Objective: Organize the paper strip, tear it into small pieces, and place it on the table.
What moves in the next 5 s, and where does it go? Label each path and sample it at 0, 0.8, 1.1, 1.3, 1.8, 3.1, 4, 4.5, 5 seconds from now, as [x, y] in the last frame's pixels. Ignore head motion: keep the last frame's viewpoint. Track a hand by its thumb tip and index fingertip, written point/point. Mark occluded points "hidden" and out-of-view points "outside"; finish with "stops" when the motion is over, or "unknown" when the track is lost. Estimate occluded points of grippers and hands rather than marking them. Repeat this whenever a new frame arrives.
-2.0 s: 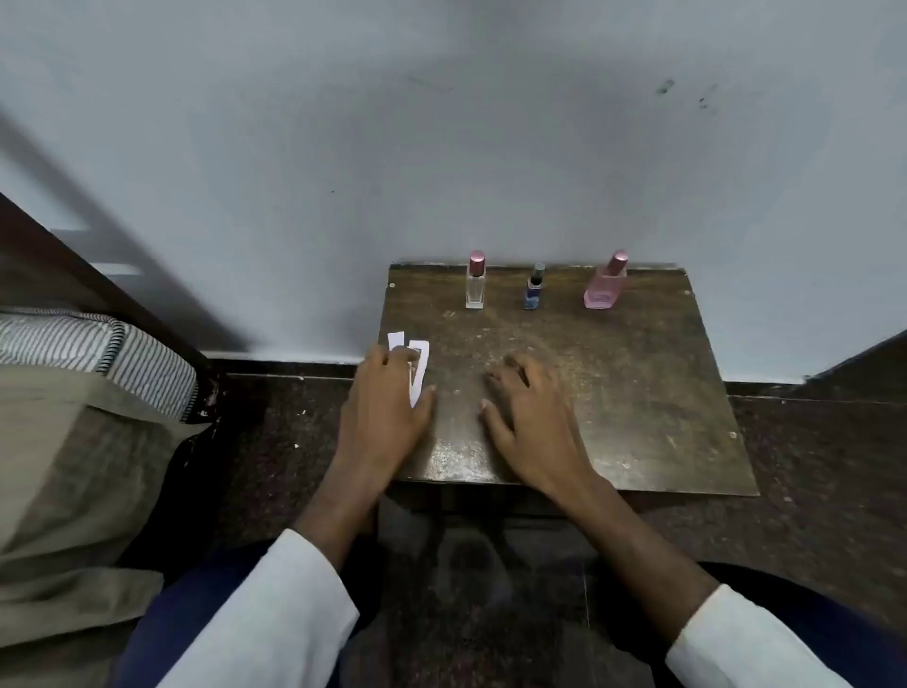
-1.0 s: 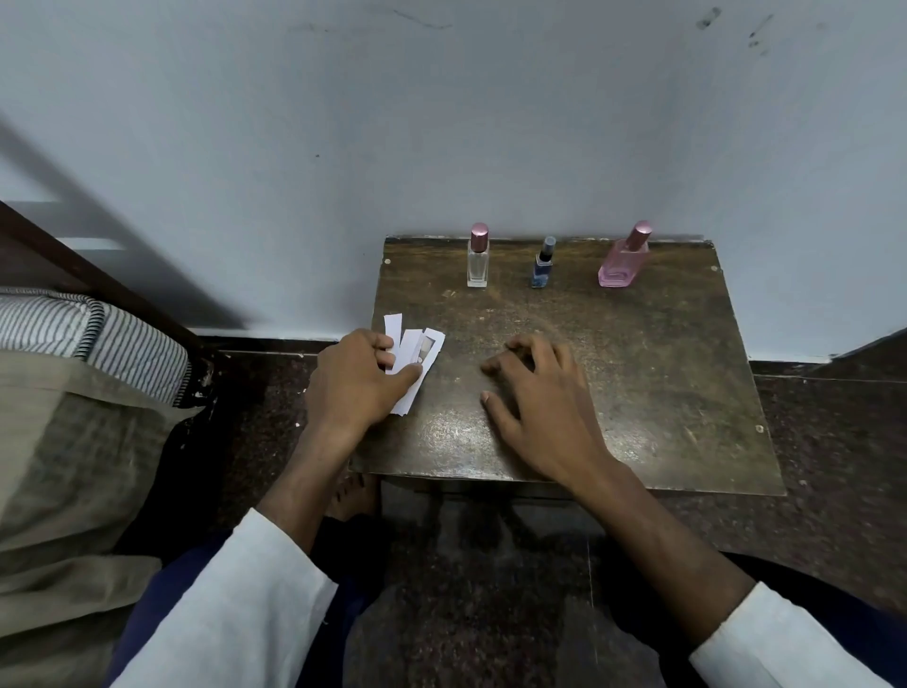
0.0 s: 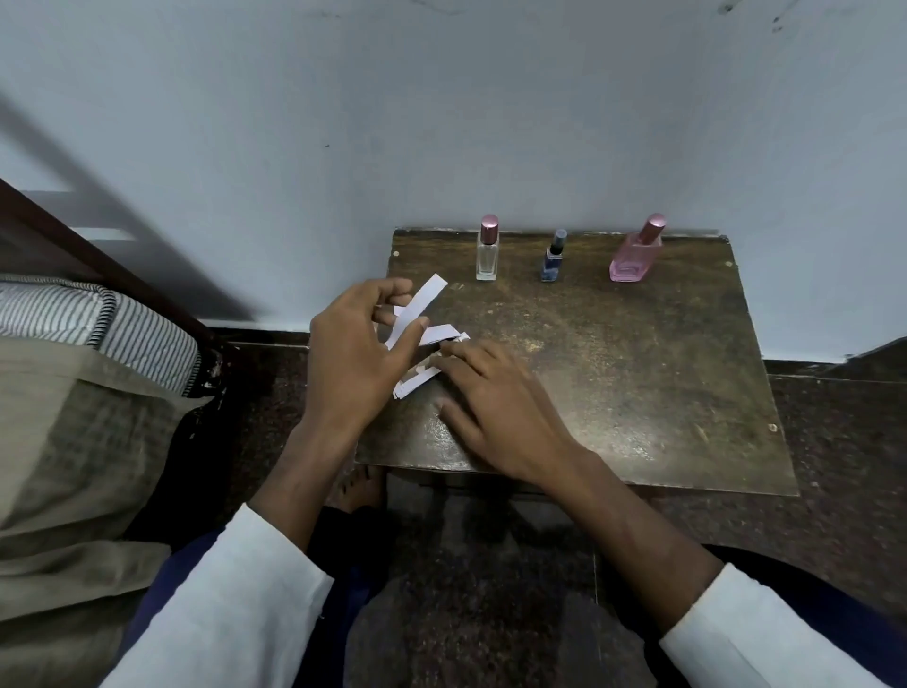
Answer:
bunch of white paper strips: [415, 312] [443, 334] [468, 330] [475, 342] [473, 349] [473, 354] [473, 345] [494, 342] [486, 352]
left hand: [422, 316]/[406, 284] [446, 304]/[446, 288] [464, 304]/[453, 294] [485, 316]/[468, 309] [489, 344]/[497, 308] [480, 332]/[477, 327] [497, 341]/[474, 317] [495, 335]/[489, 348] [505, 336]/[509, 344]
right hand: [439, 398]/[438, 358] [461, 349]/[452, 325] [467, 341]/[463, 324] [467, 350]/[471, 351] [503, 331]/[508, 328] [514, 321]/[512, 306] [507, 330]/[502, 305] [525, 309]/[523, 307] [508, 315]/[507, 311]

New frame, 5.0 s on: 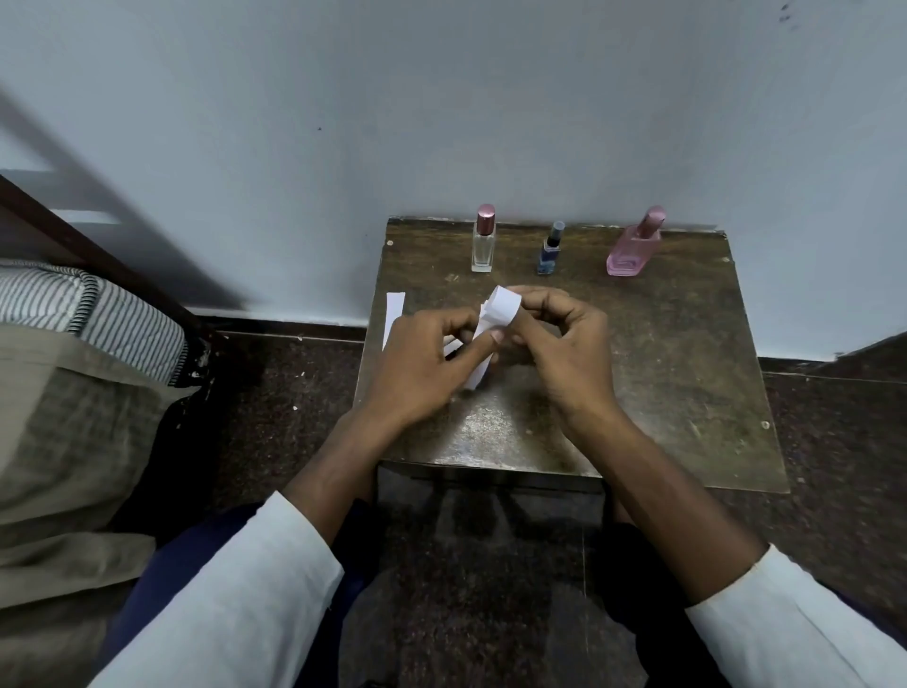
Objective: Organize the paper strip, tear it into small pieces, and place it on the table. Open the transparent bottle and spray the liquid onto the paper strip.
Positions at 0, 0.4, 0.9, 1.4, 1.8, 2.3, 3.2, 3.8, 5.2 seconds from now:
bunch of white paper strips: [480, 345] [477, 335] [469, 330] [444, 311] [450, 335] [448, 347] [425, 336] hidden [415, 388]
single white paper strip: hidden [526, 286] [515, 307] [549, 314] [531, 334] [511, 350] [484, 370] stops
small metallic pink cap: [486, 218] [486, 218] [486, 218] [486, 218] [486, 218] [486, 218] [486, 218] [486, 218] [532, 251]
left hand: [501, 329]/[504, 337] [489, 333]/[493, 357] [488, 311]/[480, 349] [442, 302]/[465, 307] [454, 330]/[453, 328] [460, 351]/[440, 331] [442, 322]/[416, 308] [477, 269]/[452, 219] [479, 256]/[463, 231]
right hand: [503, 308]/[502, 304] [520, 311]/[497, 322] [495, 314]/[493, 320] [543, 298]/[543, 289] [520, 317]/[519, 299] [533, 330]/[508, 310] [474, 353]/[480, 347] [496, 265]/[501, 207] [522, 275]/[529, 269]

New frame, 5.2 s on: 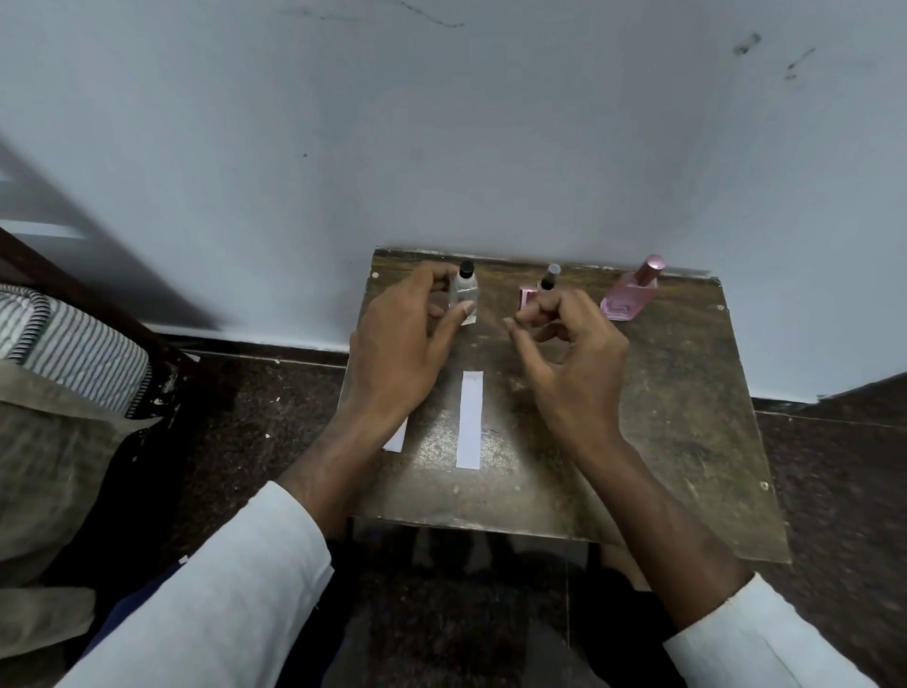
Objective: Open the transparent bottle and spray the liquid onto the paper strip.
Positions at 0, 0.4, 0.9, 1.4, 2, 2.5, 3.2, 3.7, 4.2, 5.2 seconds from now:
single white paper strip: [471, 420] [471, 420] [471, 420] [471, 420] [471, 420] [471, 420] [471, 420] [471, 420] [471, 420] [489, 368]
clear glass spray bottle: [463, 296] [461, 313] [479, 316] [513, 334] [541, 365] [538, 378] [526, 377] [534, 391] [562, 415] [555, 380]
small metallic pink cap: [527, 298] [547, 335] [543, 346] [553, 362] hidden hidden hidden hidden hidden hidden
left hand: [470, 298]/[454, 271] [463, 318]/[446, 288] [486, 324]/[468, 289] [513, 346]/[504, 319] [499, 332]/[503, 314] [496, 341]/[504, 323] [492, 345]/[501, 324] [495, 347]/[494, 336] [480, 381]/[477, 362] [475, 337]/[471, 332]
right hand: [516, 322]/[523, 316] [544, 346]/[544, 322] [532, 356]/[544, 337] [525, 355]/[538, 321] [521, 377]/[538, 354] [519, 376]/[525, 379] [516, 370]/[509, 358] [525, 362]/[502, 341] [555, 386]/[519, 354] [538, 384]/[547, 341]

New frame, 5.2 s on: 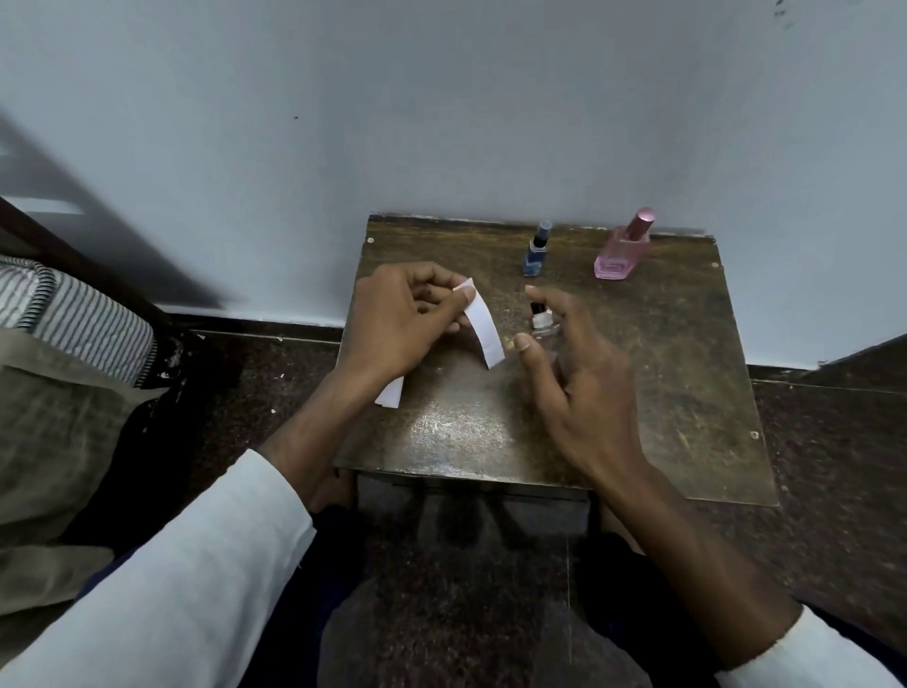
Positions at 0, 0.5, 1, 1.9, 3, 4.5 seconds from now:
single white paper strip: [482, 322] [481, 310] [481, 313] [479, 309] [480, 308] [460, 332]
clear glass spray bottle: [546, 329] [533, 326] [541, 320] [546, 331] [561, 345] [512, 297]
left hand: [467, 292]/[464, 289] [457, 276]/[455, 277] [461, 282]/[458, 281] [456, 278]/[455, 273] [456, 279]/[455, 276] [447, 299]/[449, 298]
right hand: [529, 333]/[537, 291] [515, 322]/[519, 292] [531, 308]/[530, 286] [534, 322]/[531, 300] [549, 338]/[547, 309] [504, 292]/[516, 264]

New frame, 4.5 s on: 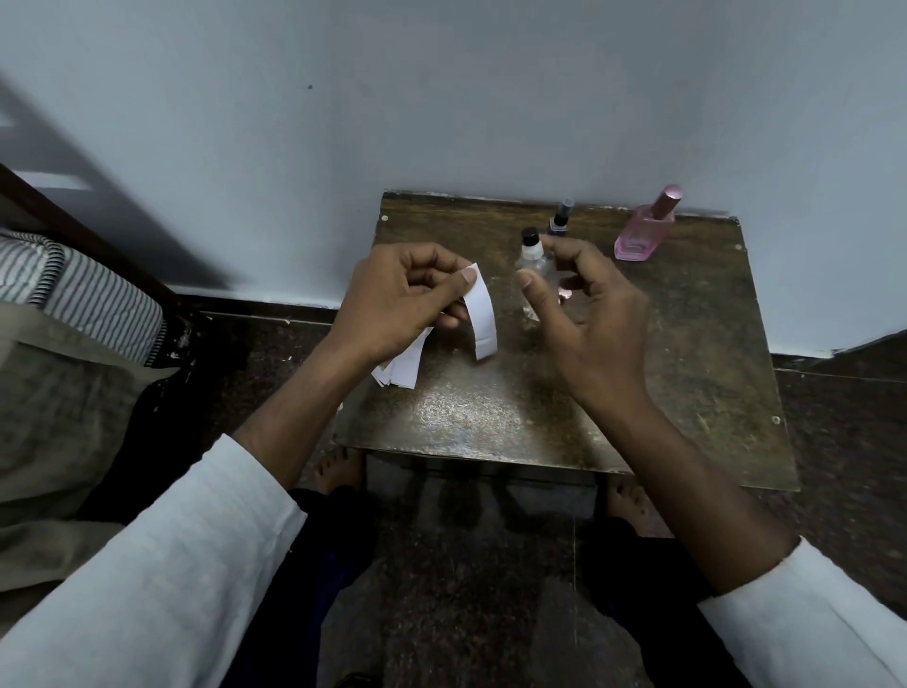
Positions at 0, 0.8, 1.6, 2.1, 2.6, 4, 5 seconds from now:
single white paper strip: [480, 311] [461, 337] [474, 328] [485, 374] [509, 383] [537, 337] [521, 345]
clear glass spray bottle: [534, 275] [490, 241] [480, 247] stops
left hand: [466, 278]/[467, 276] [458, 293]/[460, 297] [468, 288]/[467, 294] [474, 320]/[474, 326] [506, 355]/[504, 344] [514, 297]/[516, 311] [510, 321]/[500, 331]
right hand: [527, 269]/[539, 241] [493, 230]/[499, 211] [515, 268]/[497, 285] [572, 337]/[525, 393] [540, 352]/[548, 367] [546, 362]/[555, 373] [543, 352]/[551, 367]

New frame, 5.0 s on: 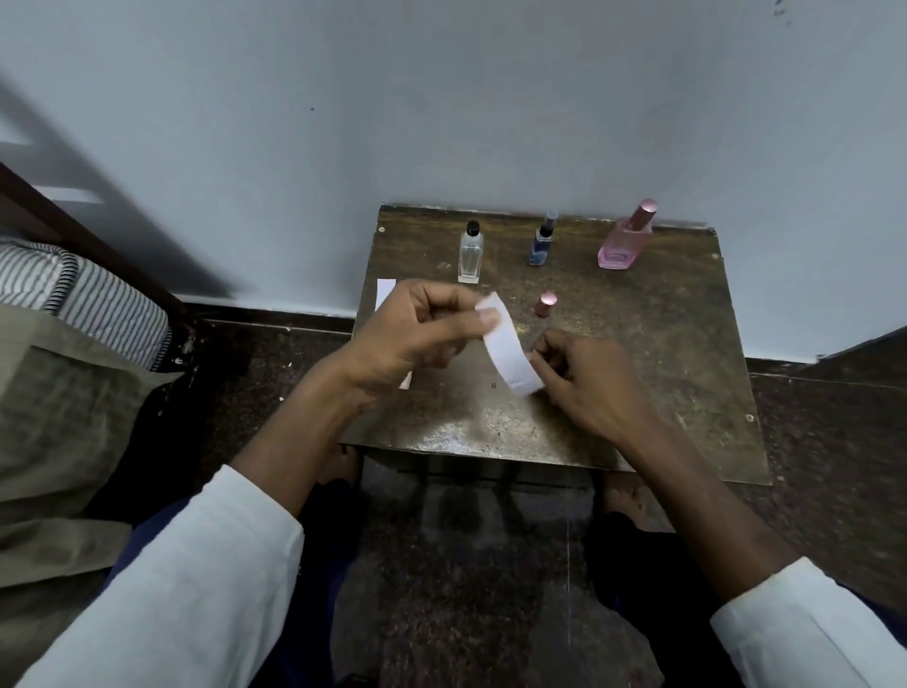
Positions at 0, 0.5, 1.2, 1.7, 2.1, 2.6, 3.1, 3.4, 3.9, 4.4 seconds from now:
single white paper strip: [505, 346] [494, 324] [493, 317] [501, 356] [499, 361] [487, 346] [482, 338] [429, 290] [484, 381] [482, 365]
left hand: [495, 324]/[485, 333] [496, 337]/[487, 339] [494, 321]/[489, 329] [490, 326]/[484, 324] [494, 333]/[487, 335] [473, 304]/[472, 306] [468, 304]/[468, 301] [469, 284]/[465, 285] [486, 344]/[483, 346] [478, 334]/[467, 339]
right hand: [529, 354]/[538, 369] [526, 353]/[537, 369] [525, 352]/[535, 366] [524, 352]/[535, 365] [529, 347]/[529, 364] [496, 361]/[510, 391] [489, 377]/[502, 396] [499, 378]/[507, 404] [507, 375]/[512, 397] [509, 374]/[512, 396]

